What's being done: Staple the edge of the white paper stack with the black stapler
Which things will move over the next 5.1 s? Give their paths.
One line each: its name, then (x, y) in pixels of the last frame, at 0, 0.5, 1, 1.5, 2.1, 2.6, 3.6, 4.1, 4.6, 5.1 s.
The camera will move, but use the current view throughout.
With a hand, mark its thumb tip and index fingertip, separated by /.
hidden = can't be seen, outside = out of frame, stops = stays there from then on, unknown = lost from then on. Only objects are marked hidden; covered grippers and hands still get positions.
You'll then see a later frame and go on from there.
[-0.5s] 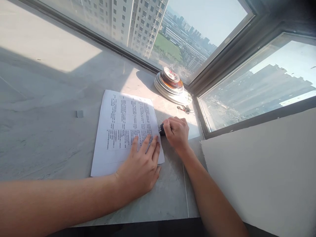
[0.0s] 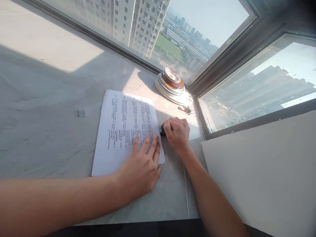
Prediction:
black stapler with orange button: (163, 130) (164, 130) (161, 133) (163, 128) (168, 124) (166, 122) (172, 122) (179, 115) (123, 139) (112, 145)
white printed paper stack: (127, 132) (127, 132) (128, 132) (129, 132) (133, 132) (137, 134) (117, 216) stops
silver staple strip: (82, 113) (82, 113) (82, 113) (82, 113) (82, 113) (82, 113) (79, 114) (80, 109) (82, 105) (130, 106)
left hand: (162, 165)/(162, 145) (162, 165)/(162, 144) (162, 165)/(161, 143) (161, 165)/(162, 145) (160, 165)/(162, 147) (160, 171)/(163, 154) (73, 113)/(93, 107) (80, 115)/(90, 111) (94, 105)/(99, 101) (121, 97)/(124, 98)
right hand: (167, 120)/(169, 133) (167, 120)/(169, 133) (163, 121)/(165, 132) (170, 117)/(167, 127) (178, 113)/(176, 125) (178, 113)/(174, 124) (181, 114)/(178, 119) (181, 119)/(180, 112) (125, 147)/(122, 134) (108, 155)/(108, 138)

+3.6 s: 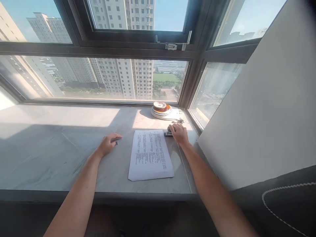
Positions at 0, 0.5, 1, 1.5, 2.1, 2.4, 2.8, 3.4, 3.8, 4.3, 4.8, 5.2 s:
black stapler with orange button: (169, 133) (169, 127) (139, 151) (134, 155) (135, 156) (135, 156) (135, 156) (130, 152) (170, 156) (177, 160) (177, 161) (148, 148)
silver staple strip: (117, 143) (116, 141) (115, 140) (139, 133) stops
left hand: (114, 144)/(121, 139) (117, 144)/(120, 142) (122, 137)/(124, 135) (134, 129)/(135, 129) (110, 140)/(115, 139) (117, 146)/(122, 144) (120, 145)/(125, 140) (125, 148)/(129, 142) (124, 146)/(129, 141) (124, 147)/(127, 143) (119, 147)/(126, 143) (119, 147)/(125, 144)
right hand: (170, 126)/(171, 129) (169, 129)/(168, 125) (140, 154)/(137, 147) (132, 160)/(131, 150) (137, 137)/(134, 133) (136, 138)/(134, 134) (139, 133)/(136, 133) (129, 157)/(129, 149) (170, 158)/(166, 149) (175, 163)/(175, 153) (177, 164)/(178, 157) (147, 154)/(150, 149)

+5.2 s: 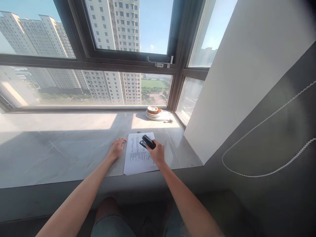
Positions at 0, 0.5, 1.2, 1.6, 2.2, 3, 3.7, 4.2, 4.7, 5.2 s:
white printed paper stack: (141, 153) (141, 153) (141, 150) (142, 150) (149, 154) (150, 152) (149, 150) (148, 146) stops
silver staple strip: (138, 132) (138, 132) (138, 132) (138, 132) (138, 132) (138, 132) (126, 129) stops
left hand: (122, 145)/(127, 143) (99, 149)/(104, 146) (100, 148)/(105, 146) (100, 148)/(104, 146) (101, 149)/(104, 146) (128, 132)/(134, 132) (125, 132)/(127, 134) (126, 135)/(125, 135) (139, 130)/(139, 133) (143, 135)/(145, 136)
right hand: (148, 146)/(149, 142) (146, 136)/(143, 135) (141, 135)/(139, 131) (141, 135)/(140, 132) (147, 137)/(145, 135) (145, 137)/(143, 135) (145, 137)/(144, 134) (144, 146)/(142, 139) (146, 139)/(143, 135) (146, 138)/(140, 132)

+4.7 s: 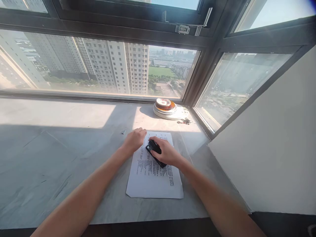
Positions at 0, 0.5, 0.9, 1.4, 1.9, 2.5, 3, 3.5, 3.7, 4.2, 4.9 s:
black stapler with orange button: (156, 152) (153, 148) (155, 148) (157, 148) (157, 148) (157, 148) (157, 148) (157, 148) (157, 148) (157, 148) (155, 141)
left hand: (142, 133)/(143, 136) (148, 139)/(150, 141) (133, 127)/(131, 126) (131, 132)/(131, 129) (136, 126)/(136, 126) (149, 134)/(150, 135) (146, 131)/(148, 128) (145, 134)/(148, 136) (145, 135)/(149, 137) (145, 127)/(147, 133) (137, 119)/(143, 124)
right hand: (152, 151)/(148, 143) (152, 149)/(144, 139) (153, 144)/(149, 138) (166, 128)/(157, 136) (163, 129)/(158, 135) (158, 137)/(149, 133) (165, 129)/(160, 128) (176, 131)/(173, 130) (168, 127)/(165, 134) (164, 130)/(161, 141) (158, 145)/(151, 138)

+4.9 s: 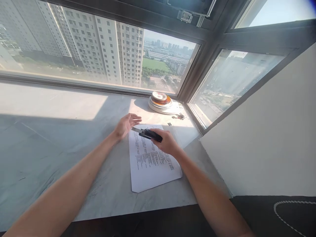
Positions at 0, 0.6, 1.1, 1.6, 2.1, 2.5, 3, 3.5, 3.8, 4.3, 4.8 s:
black stapler with orange button: (151, 135) (151, 126) (165, 124) (149, 141) (148, 143) (152, 145) stops
short silver staple strip: hidden hidden hidden (138, 123) (142, 131) (165, 130) (167, 127) (146, 133) (146, 133) (155, 126) (169, 126)
left hand: (132, 112)/(138, 118) (141, 124)/(143, 123) (138, 118)/(139, 121) (138, 122)/(138, 124) (144, 133)/(141, 131) (141, 125)/(142, 125) (141, 124)/(143, 126) (145, 133)/(146, 131) (147, 135)/(148, 130) (145, 132)/(147, 129) (143, 125)/(144, 126)
right hand: (153, 140)/(147, 133) (158, 130)/(147, 127) (163, 126)/(163, 125) (147, 146)/(149, 142) (144, 142)/(140, 137) (165, 125)/(168, 132) (168, 124)/(172, 126) (147, 134)/(147, 137) (147, 134)/(146, 135) (158, 126)/(156, 128) (169, 124)/(169, 128)

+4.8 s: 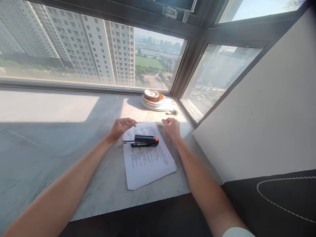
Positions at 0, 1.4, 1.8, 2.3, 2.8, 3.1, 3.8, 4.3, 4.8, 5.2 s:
black stapler with orange button: (145, 141) (145, 141) (145, 141) (145, 141) (145, 141) (141, 143) (150, 134) stops
short silver staple strip: (162, 122) (145, 129) (144, 131) (141, 133) (134, 118) (132, 118) (137, 134) (136, 134) (135, 134) hidden
left hand: (135, 123)/(137, 124) (141, 132)/(144, 128) (142, 134)/(142, 133) (142, 137)/(141, 134) (134, 121)/(132, 120) (132, 120)/(131, 118) (138, 135)/(138, 133) (135, 136)/(137, 135) (136, 137)/(134, 137) (137, 138)/(136, 135)
right hand: (162, 120)/(162, 125) (148, 132)/(147, 131) (144, 131)/(145, 131) (141, 132)/(142, 133) (161, 123)/(158, 122) (140, 140)/(136, 134) (149, 138)/(149, 135) stops

